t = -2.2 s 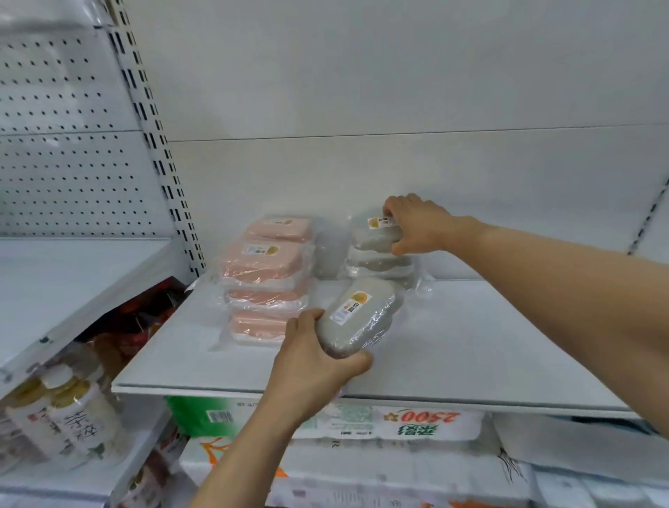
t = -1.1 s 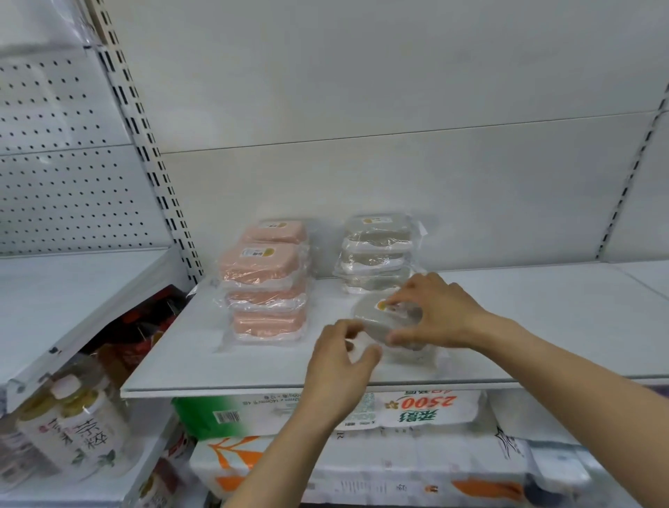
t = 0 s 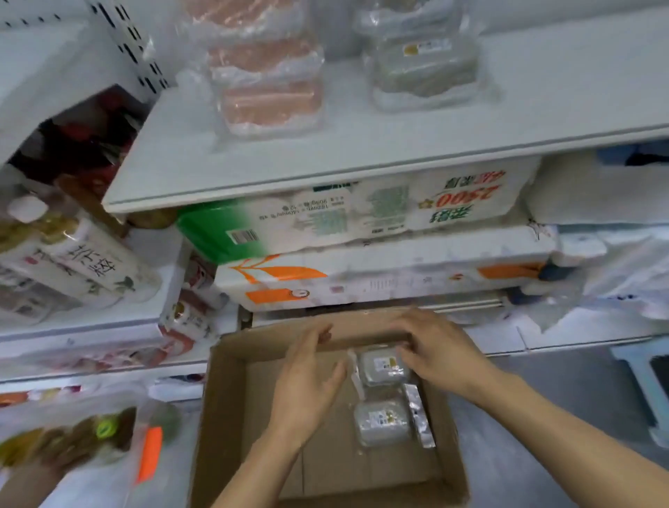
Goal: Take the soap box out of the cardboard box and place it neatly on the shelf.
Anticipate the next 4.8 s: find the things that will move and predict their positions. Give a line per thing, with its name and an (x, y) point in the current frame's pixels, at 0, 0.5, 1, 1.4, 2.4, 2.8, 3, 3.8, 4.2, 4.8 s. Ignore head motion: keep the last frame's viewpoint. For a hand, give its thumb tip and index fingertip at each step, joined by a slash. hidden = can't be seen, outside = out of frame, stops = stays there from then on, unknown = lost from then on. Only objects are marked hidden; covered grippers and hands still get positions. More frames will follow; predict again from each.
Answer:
gray soap box in plastic wrap: (384, 367) (373, 368) (364, 361) (370, 319) (493, 12) outside outside (440, 28) stops
gray soap box in plastic wrap: (383, 422) (384, 419) (371, 429) (317, 396) (320, 134) (317, 73) (359, 21) outside outside outside
left hand: (344, 363)/(335, 325) (378, 447)/(363, 399) (359, 460)/(353, 405) (317, 433)/(288, 377) (330, 207)/(269, 114) (322, 168)/(257, 56) (356, 134)/(296, 11) outside (434, 49)/(402, 29) (621, 101)/(553, 2)
right hand: (395, 343)/(382, 322) (385, 381)/(369, 345) (369, 386)/(362, 328) (349, 349)/(392, 269) outside/(530, 7) outside/(462, 12) outside/(470, 21) outside (450, 23)/outside outside

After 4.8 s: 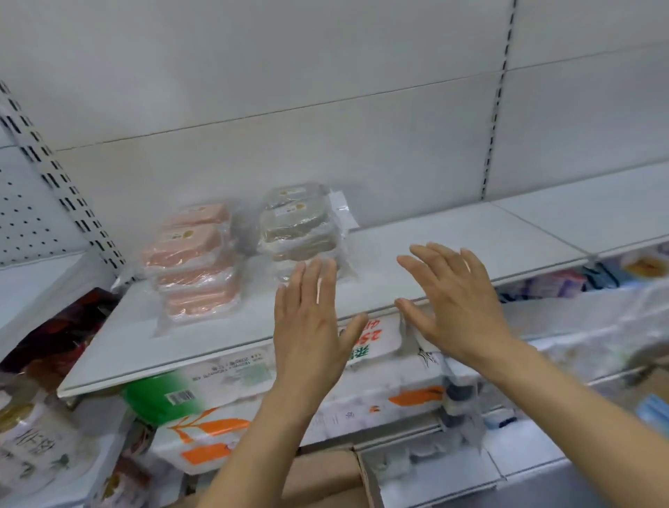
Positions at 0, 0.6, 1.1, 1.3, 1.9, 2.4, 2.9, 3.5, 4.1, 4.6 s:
green soap box in plastic wrap: hidden hidden outside outside outside outside outside (438, 220) (425, 223) (414, 221)
green soap box in plastic wrap: hidden hidden outside outside outside outside outside (545, 200) (489, 194) (437, 179)
left hand: (364, 308)/(327, 261) outside outside outside outside outside outside (449, 226)/(396, 201) (434, 235)/(403, 209) (409, 237)/(369, 206)
right hand: (401, 298)/(404, 262) outside outside outside outside outside outside (537, 215)/(530, 178) (480, 206)/(478, 175) (439, 200)/(423, 167)

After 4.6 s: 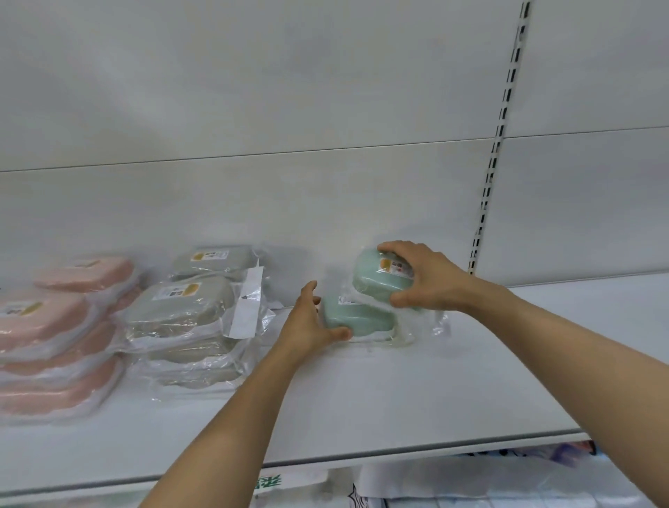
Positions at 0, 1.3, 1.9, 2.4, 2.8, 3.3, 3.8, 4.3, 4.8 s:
green soap box in plastic wrap: (359, 318) (346, 311) stops
green soap box in plastic wrap: (385, 275) (343, 281) stops
left hand: (353, 335)/(315, 282) (538, 398)/(518, 341) outside outside outside outside outside outside outside
right hand: (389, 300)/(379, 249) (593, 375)/(580, 346) outside outside outside outside outside outside outside

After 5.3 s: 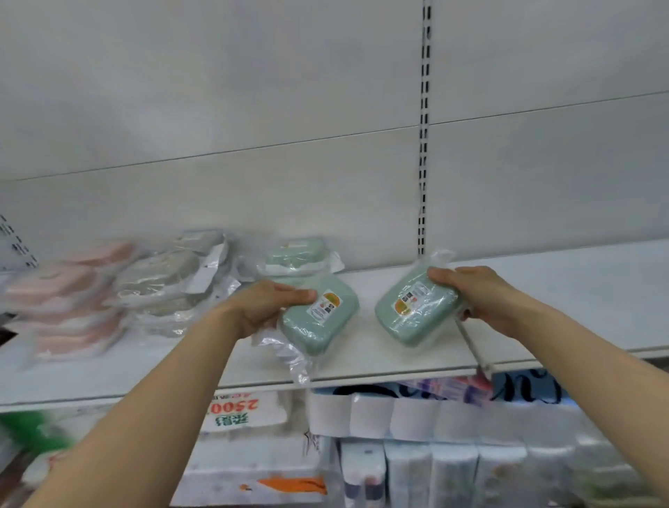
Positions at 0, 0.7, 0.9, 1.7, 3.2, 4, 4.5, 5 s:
green soap box in plastic wrap: (319, 313) (289, 320) stops
green soap box in plastic wrap: (419, 303) (381, 278) (358, 236) (287, 232) stops
left hand: (322, 301)/(315, 306) (292, 303)/(282, 304) (295, 279)/(285, 256) (274, 239)/(252, 221) (379, 309)/(361, 269) outside outside outside
right hand: (427, 273)/(431, 288) (390, 237)/(393, 246) (374, 209)/(369, 211) (299, 227)/(306, 233) (410, 321)/(408, 300) outside outside outside

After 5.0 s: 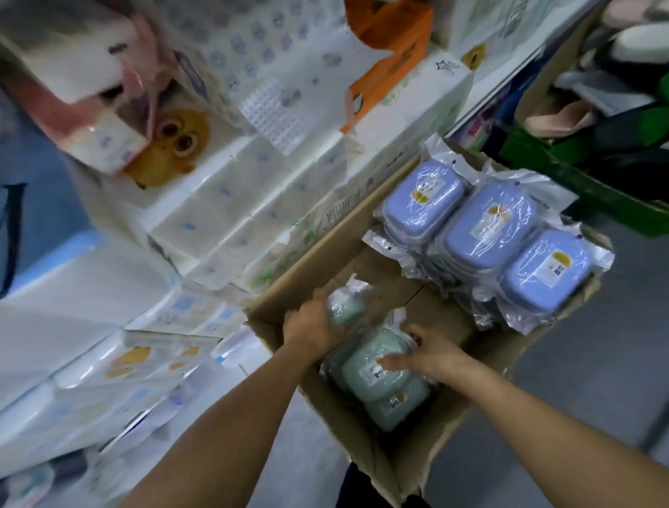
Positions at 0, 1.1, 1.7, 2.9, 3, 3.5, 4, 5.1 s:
green soap box in plastic wrap: hidden hidden hidden hidden hidden hidden outside (365, 352)

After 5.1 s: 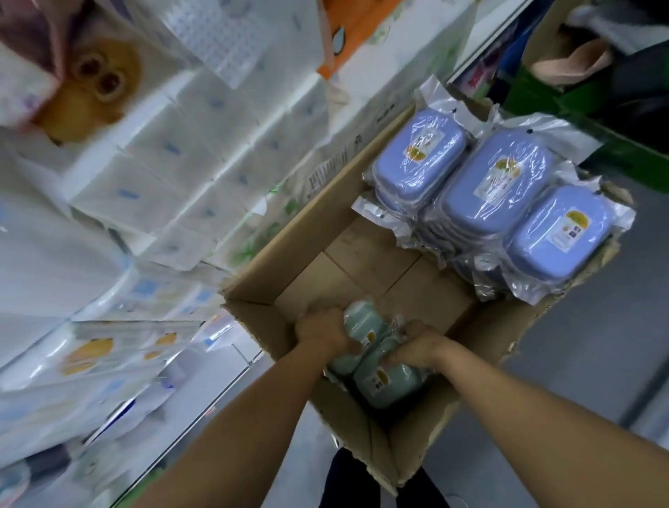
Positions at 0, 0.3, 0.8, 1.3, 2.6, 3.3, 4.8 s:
green soap box in plastic wrap: (359, 329) (321, 279) hidden hidden hidden hidden hidden
green soap box in plastic wrap: (389, 372) (390, 321) (97, 421) hidden hidden hidden hidden
left hand: (366, 344)/(337, 318) (337, 296)/(308, 273) unknown
right hand: (383, 364)/(393, 343) (384, 318)/(396, 302) unknown

